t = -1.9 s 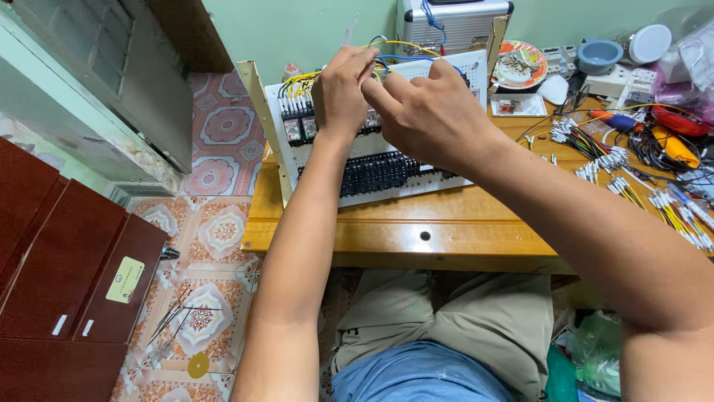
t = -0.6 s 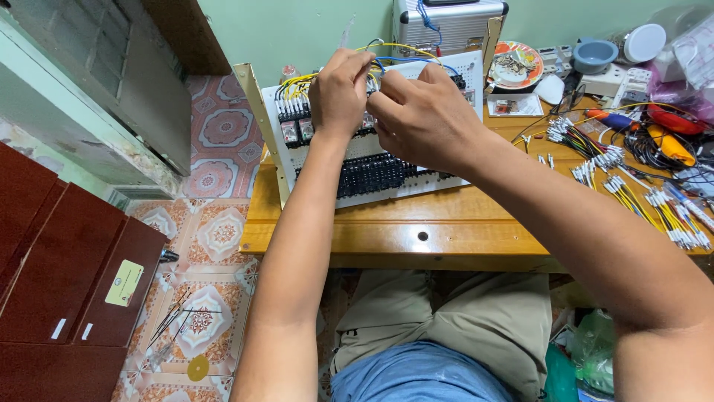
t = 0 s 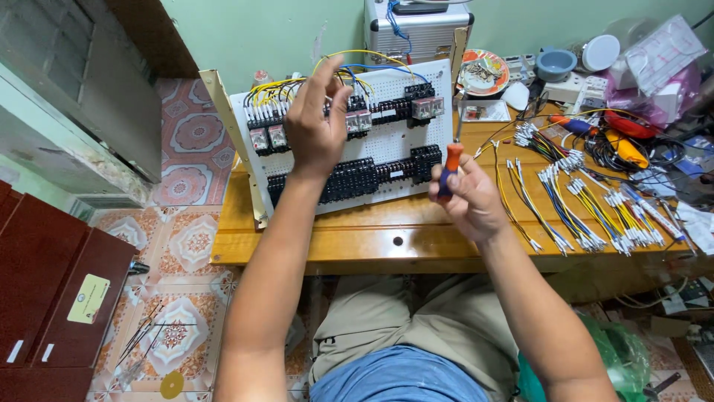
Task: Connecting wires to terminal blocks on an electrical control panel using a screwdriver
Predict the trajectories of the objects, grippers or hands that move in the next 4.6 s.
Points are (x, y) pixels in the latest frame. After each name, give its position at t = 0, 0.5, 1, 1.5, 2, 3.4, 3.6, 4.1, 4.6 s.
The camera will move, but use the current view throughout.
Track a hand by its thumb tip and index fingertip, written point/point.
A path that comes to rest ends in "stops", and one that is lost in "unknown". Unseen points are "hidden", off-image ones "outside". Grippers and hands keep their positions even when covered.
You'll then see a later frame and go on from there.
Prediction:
orange and blue screwdriver: (454, 154) (452, 196) (460, 201) (469, 200) (466, 198) (474, 198) stops
left hand: (347, 85)/(337, 60) (426, 219)/(430, 200) (417, 214)/(420, 210) (411, 216)/(419, 212) (406, 214)/(414, 206) (411, 212)/(410, 208) (404, 205)/(402, 203) (406, 207)/(405, 207) (401, 204)/(397, 203)
right hand: (449, 181)/(451, 152) (425, 208)/(421, 199) (421, 204)/(425, 200) (429, 195)/(437, 197) (429, 191)/(435, 191) (435, 190)/(441, 188) (435, 189)/(439, 188) (441, 186)/(446, 188) (444, 184)/(446, 187)

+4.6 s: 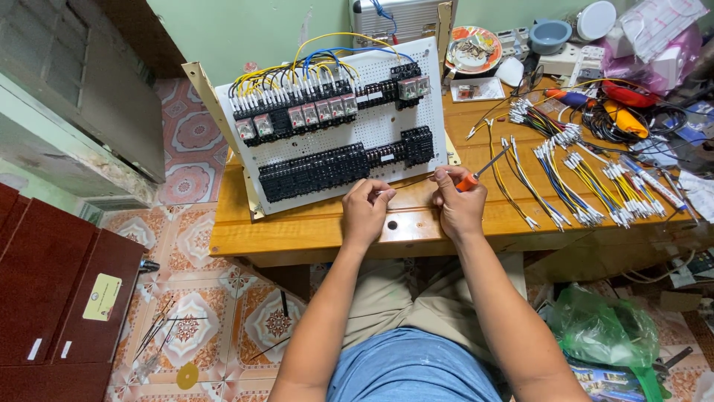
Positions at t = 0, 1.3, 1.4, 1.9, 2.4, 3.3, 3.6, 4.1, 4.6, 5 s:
orange and blue screwdriver: (470, 180) (484, 248) (491, 251) (665, 228) (636, 146) (612, 120) (606, 125) (616, 124) (568, 104) (410, 80)
short black wire with white ends: (411, 184) (434, 233) (436, 234) (612, 203) (596, 146) (567, 130) hidden hidden hidden hidden
left hand: (392, 190)/(388, 189) (420, 219)/(418, 216) (422, 221)/(421, 208) (419, 215)/(418, 206) (420, 212)/(418, 208) (421, 211)/(419, 206) (421, 211)/(419, 207) (421, 210)/(419, 207) (389, 183)/(388, 177) (313, 55)/(317, 51)
right hand: (434, 167)/(437, 170) (463, 257)/(466, 253) (469, 259)/(470, 259) (623, 223)/(629, 229) (606, 152)/(609, 158) (586, 129)/(592, 133) (582, 131)/(590, 135) (588, 125)/(602, 136) (572, 125)/(580, 95) (410, 79)/(426, 70)

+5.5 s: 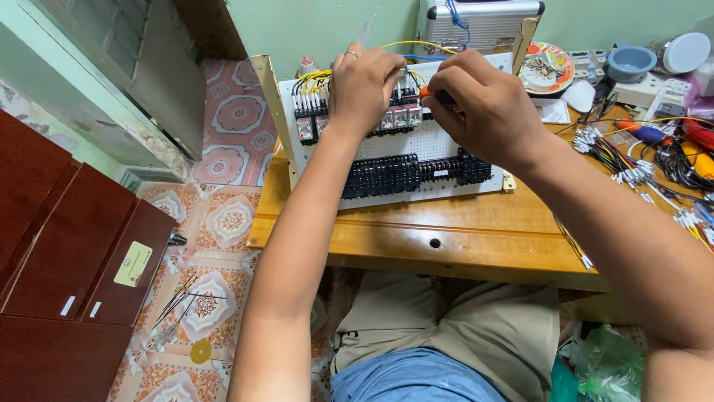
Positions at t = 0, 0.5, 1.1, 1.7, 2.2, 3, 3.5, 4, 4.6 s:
orange and blue screwdriver: (427, 95) (409, 111) (401, 115) hidden hidden hidden hidden hidden (397, 110)
left hand: (399, 67)/(400, 69) (398, 80)/(398, 70) (395, 72)/(391, 72) (390, 66)/(386, 65) stops
right hand: (428, 93)/(435, 91) (401, 122)/(407, 123) (412, 128)/(394, 119) (414, 105)/(400, 96) (413, 112)/(394, 99) (392, 115)/(402, 97) (414, 120)/(398, 98) (420, 114)/(405, 104) (402, 105)/(417, 104)

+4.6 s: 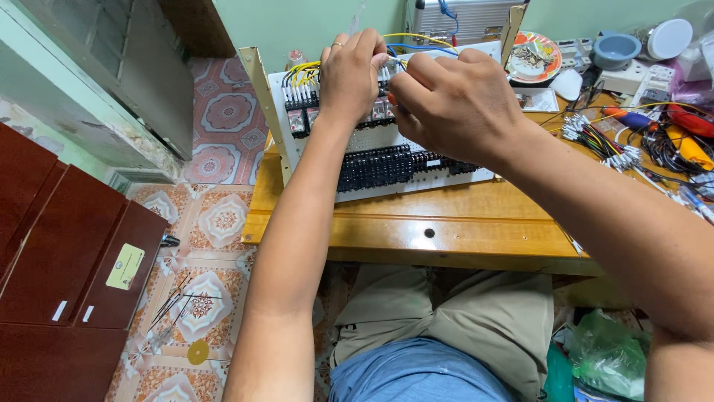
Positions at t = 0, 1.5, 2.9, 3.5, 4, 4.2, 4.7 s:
orange and blue screwdriver: (392, 98) hidden hidden hidden hidden hidden (540, 110)
right hand: (396, 94)/(411, 92) (394, 106)/(381, 113) (376, 103)/(375, 70) (374, 108)/(372, 66) (397, 100)/(373, 72) (400, 99)/(375, 73) (552, 130)/(560, 125)

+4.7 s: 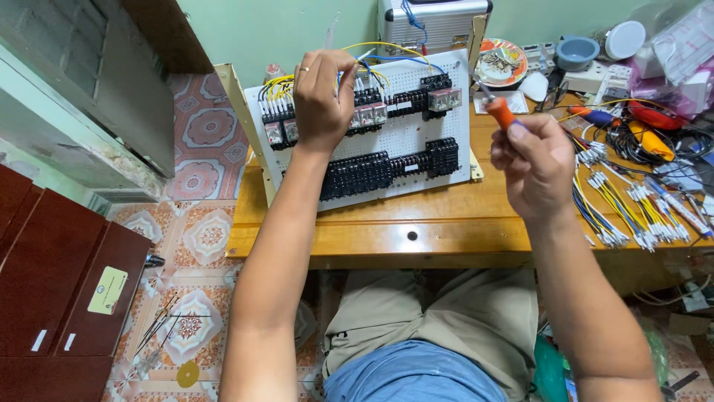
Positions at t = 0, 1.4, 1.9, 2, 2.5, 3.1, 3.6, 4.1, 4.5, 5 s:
orange and blue screwdriver: (501, 113) (470, 203) (468, 200) (468, 200) (476, 194) (479, 192) (476, 193) stops
short yellow wire with white ends: (339, 78) (439, 212) stops
left hand: (351, 63)/(350, 70) (438, 211)/(439, 210) (437, 210)/(437, 211) (437, 209)/(437, 210) (440, 212)/(438, 212) (440, 216)/(435, 215) (436, 214)/(433, 214) (439, 215)/(438, 209) stops
right hand: (512, 131)/(520, 126) (445, 212)/(449, 205) (445, 210)/(449, 204) (444, 211)/(448, 205) (449, 206)/(455, 199) (452, 206)/(456, 197) (450, 208)/(456, 199) stops

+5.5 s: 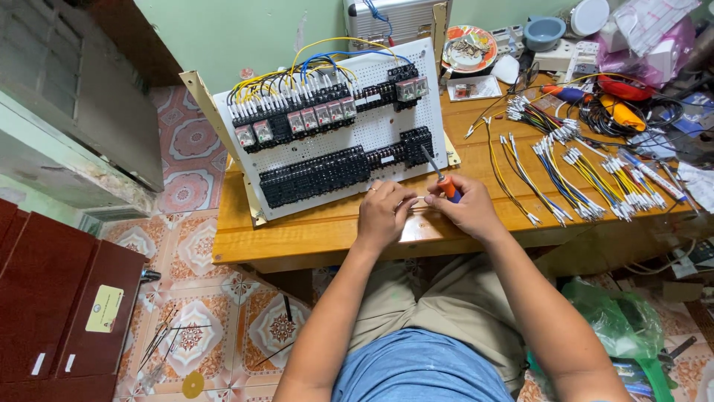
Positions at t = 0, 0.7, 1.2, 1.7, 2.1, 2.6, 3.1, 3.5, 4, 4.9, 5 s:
orange and blue screwdriver: (444, 182) (469, 206) (507, 204) (713, 197) (700, 196) (683, 188) (681, 188) (651, 176) (545, 159) (381, 83) (380, 85)
short yellow wire with white ends: (421, 200) (437, 215) (467, 202) (659, 190) (655, 188) (644, 185) hidden hidden hidden hidden hidden
left hand: (416, 198)/(415, 197) (426, 208)/(424, 206) (431, 208)/(422, 173) (430, 209)/(429, 190) (433, 208)/(429, 195) (430, 208)/(428, 196) (427, 208)/(422, 197) (425, 210)/(420, 199) (416, 198)/(413, 187) (340, 57)/(349, 48) (353, 63)/(359, 55)
right hand: (428, 200)/(430, 189) (455, 224)/(450, 212) (488, 222)/(487, 209) (673, 207)/(683, 203) (665, 207)/(676, 201) (659, 200)/(668, 194) (656, 190)/(667, 192) (628, 184)/(642, 180) (554, 179)/(560, 155) (388, 84)/(392, 79) (385, 87)/(390, 81)

